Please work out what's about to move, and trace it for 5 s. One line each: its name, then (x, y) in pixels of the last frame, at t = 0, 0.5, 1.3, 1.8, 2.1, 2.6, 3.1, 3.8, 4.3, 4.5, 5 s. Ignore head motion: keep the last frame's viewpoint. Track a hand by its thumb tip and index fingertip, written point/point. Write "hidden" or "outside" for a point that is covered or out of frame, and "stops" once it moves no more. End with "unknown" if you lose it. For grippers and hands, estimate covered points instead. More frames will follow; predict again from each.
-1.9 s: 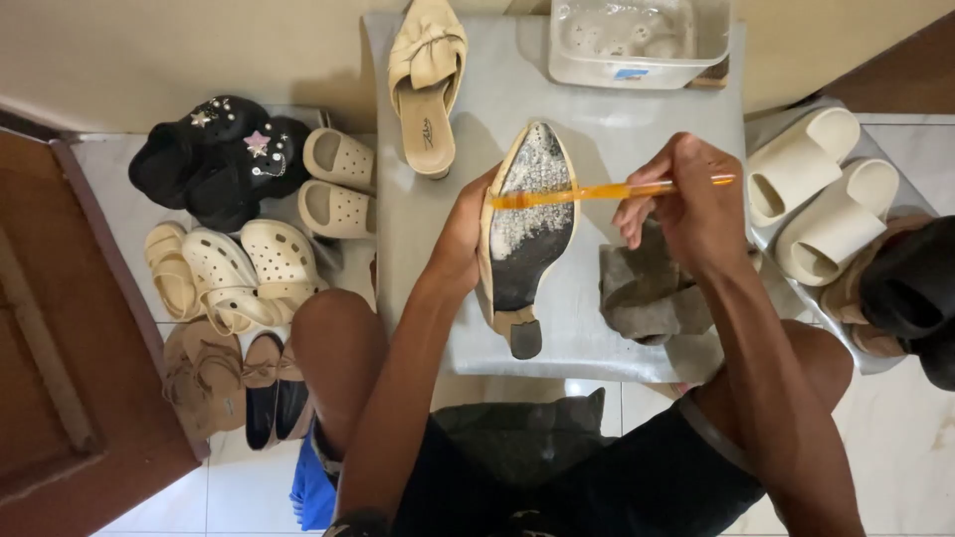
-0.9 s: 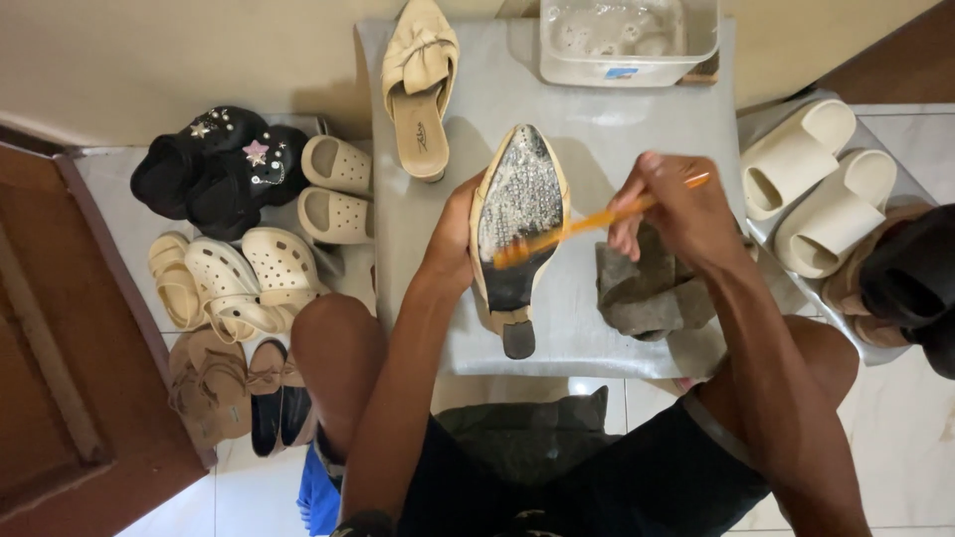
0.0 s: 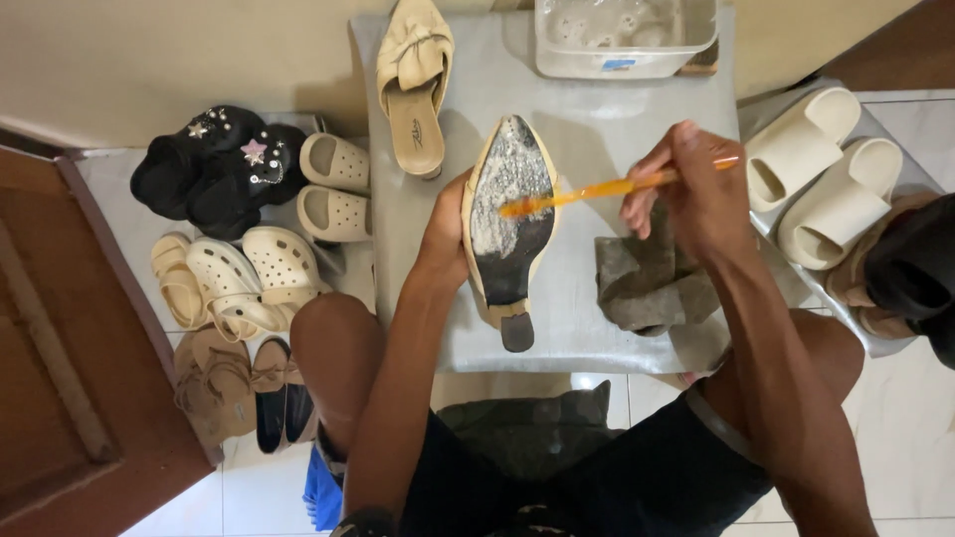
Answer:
orange toothbrush: (619, 186) (620, 199) (621, 208) (619, 203) (613, 201) (605, 194) (726, 30) (708, 52) (673, 120) (633, 175) (610, 178)
right hand: (684, 121)/(634, 174) (673, 131)/(634, 184) (667, 138)/(634, 193) (674, 131)/(635, 189) (671, 125)/(629, 183) (667, 126)/(625, 178) outside/(716, 30) (749, 10)/(686, 61) (806, 81)/(717, 138) (736, 126)/(648, 186) (693, 137)/(624, 192)

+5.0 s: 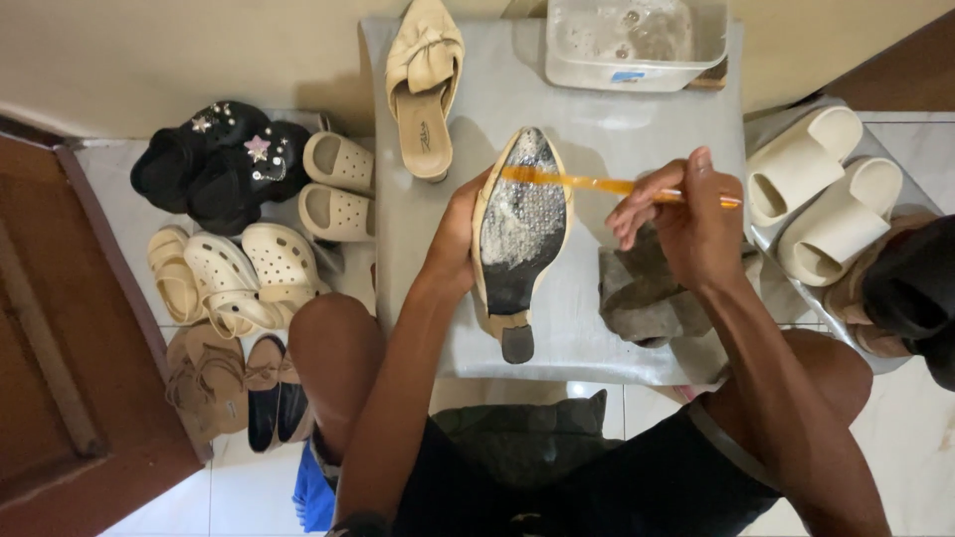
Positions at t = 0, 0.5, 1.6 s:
right hand: (707, 150)/(634, 201) (681, 150)/(624, 201) (709, 137)/(641, 187)

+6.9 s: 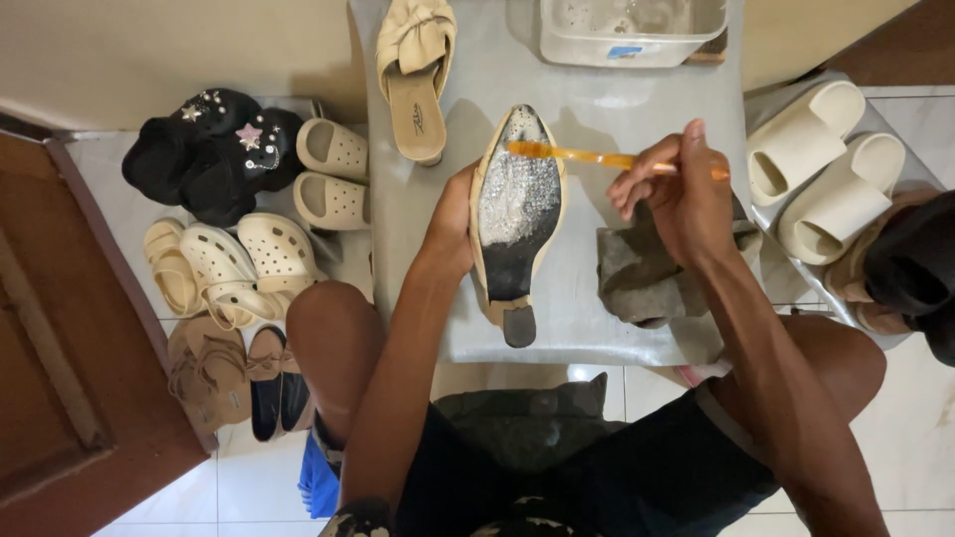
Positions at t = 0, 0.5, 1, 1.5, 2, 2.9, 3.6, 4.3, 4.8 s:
orange toothbrush: (618, 161) (622, 168) (633, 163) (638, 148) (638, 156) (640, 179) (645, 187) (654, 175) (657, 165)
right hand: (694, 128)/(638, 190) (690, 127)/(636, 196) (723, 120)/(656, 188) (720, 111)/(651, 187) (716, 112)/(653, 183) (724, 115)/(662, 191) (728, 112)/(669, 193) (734, 108)/(680, 191) (740, 108)/(684, 187)

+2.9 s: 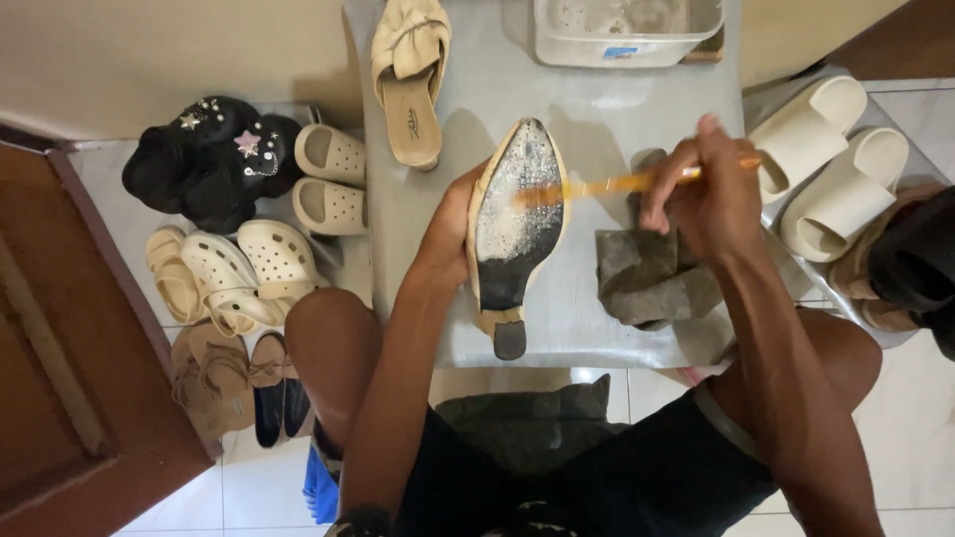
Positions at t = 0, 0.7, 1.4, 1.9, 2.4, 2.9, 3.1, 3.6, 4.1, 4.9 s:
orange toothbrush: (637, 180) (643, 188) (652, 176) (655, 166) (647, 166) (635, 177) (642, 162) (644, 164) (625, 177) (646, 168)
left hand: (506, 157)/(534, 168) (499, 154)/(527, 165) (489, 159)/(514, 173) (487, 160)/(511, 171) (494, 156)/(517, 167) (496, 166)/(526, 171) (496, 161)/(527, 167) (493, 153)/(522, 162) (486, 148)/(512, 157) (486, 153)/(511, 163)
right hand: (722, 114)/(660, 192) (726, 111)/(667, 194) (732, 107)/(678, 192) (738, 108)/(682, 188) (732, 115)/(671, 196) (707, 120)/(654, 198) (720, 115)/(660, 198) (718, 117)/(660, 198) (686, 126)/(634, 204) (709, 117)/(658, 194)

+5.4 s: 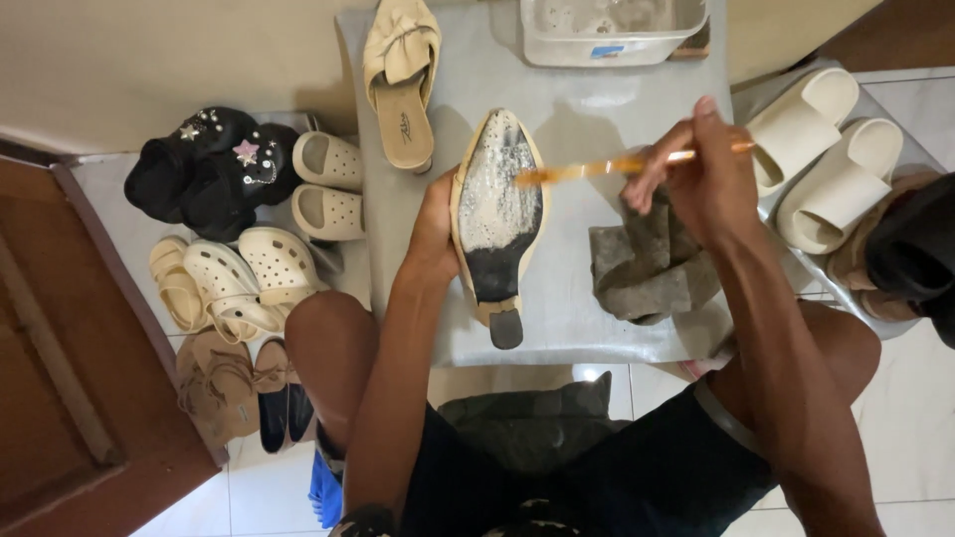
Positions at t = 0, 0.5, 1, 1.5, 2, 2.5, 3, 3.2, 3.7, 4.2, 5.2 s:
orange toothbrush: (634, 164) (636, 163) (641, 156) (634, 152) (621, 166) (629, 166) outside (706, 12) outside (708, 27) (622, 162)
left hand: (471, 161)/(502, 163) (472, 166)/(508, 166) (475, 166)/(510, 168) (486, 169)/(513, 177) (491, 166)/(517, 175) (490, 162)/(517, 171) (487, 167)/(510, 179) (487, 167)/(510, 178) (483, 165)/(506, 179) (480, 163)/(510, 173) (488, 161)/(510, 171)
right hand: (695, 105)/(648, 183) (698, 103)/(654, 177) (707, 97)/(662, 169) (707, 99)/(651, 171) (688, 98)/(640, 181) (679, 99)/(639, 175) outside/(736, 4) outside/(698, 18) outside/(691, 17) outside/(686, 42) (693, 94)/(655, 144)

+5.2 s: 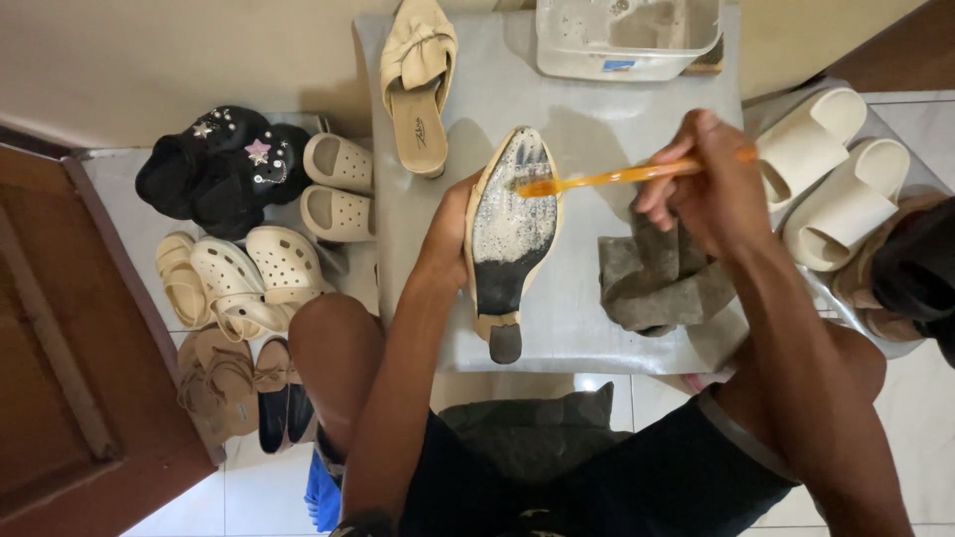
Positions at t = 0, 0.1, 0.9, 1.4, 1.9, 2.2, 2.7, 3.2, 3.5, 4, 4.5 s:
orange toothbrush: (636, 173) (622, 170) (613, 192) (614, 183) (629, 176) (628, 176) (638, 166) (639, 164) (636, 191) (642, 187) (644, 183)
left hand: (501, 168)/(522, 179) (500, 168)/(521, 179) (494, 174)/(517, 184) (493, 176)/(516, 186) (490, 181)/(513, 189) (490, 179)/(513, 187) stops
right hand: (708, 109)/(668, 156) (685, 123)/(648, 164) (659, 133)/(634, 178) (664, 134)/(635, 178) (685, 120)/(645, 170) (676, 128)/(649, 177) (697, 114)/(649, 170) (703, 111)/(657, 166) (695, 118)/(652, 175) (695, 125)/(659, 173) (694, 128)/(660, 179)

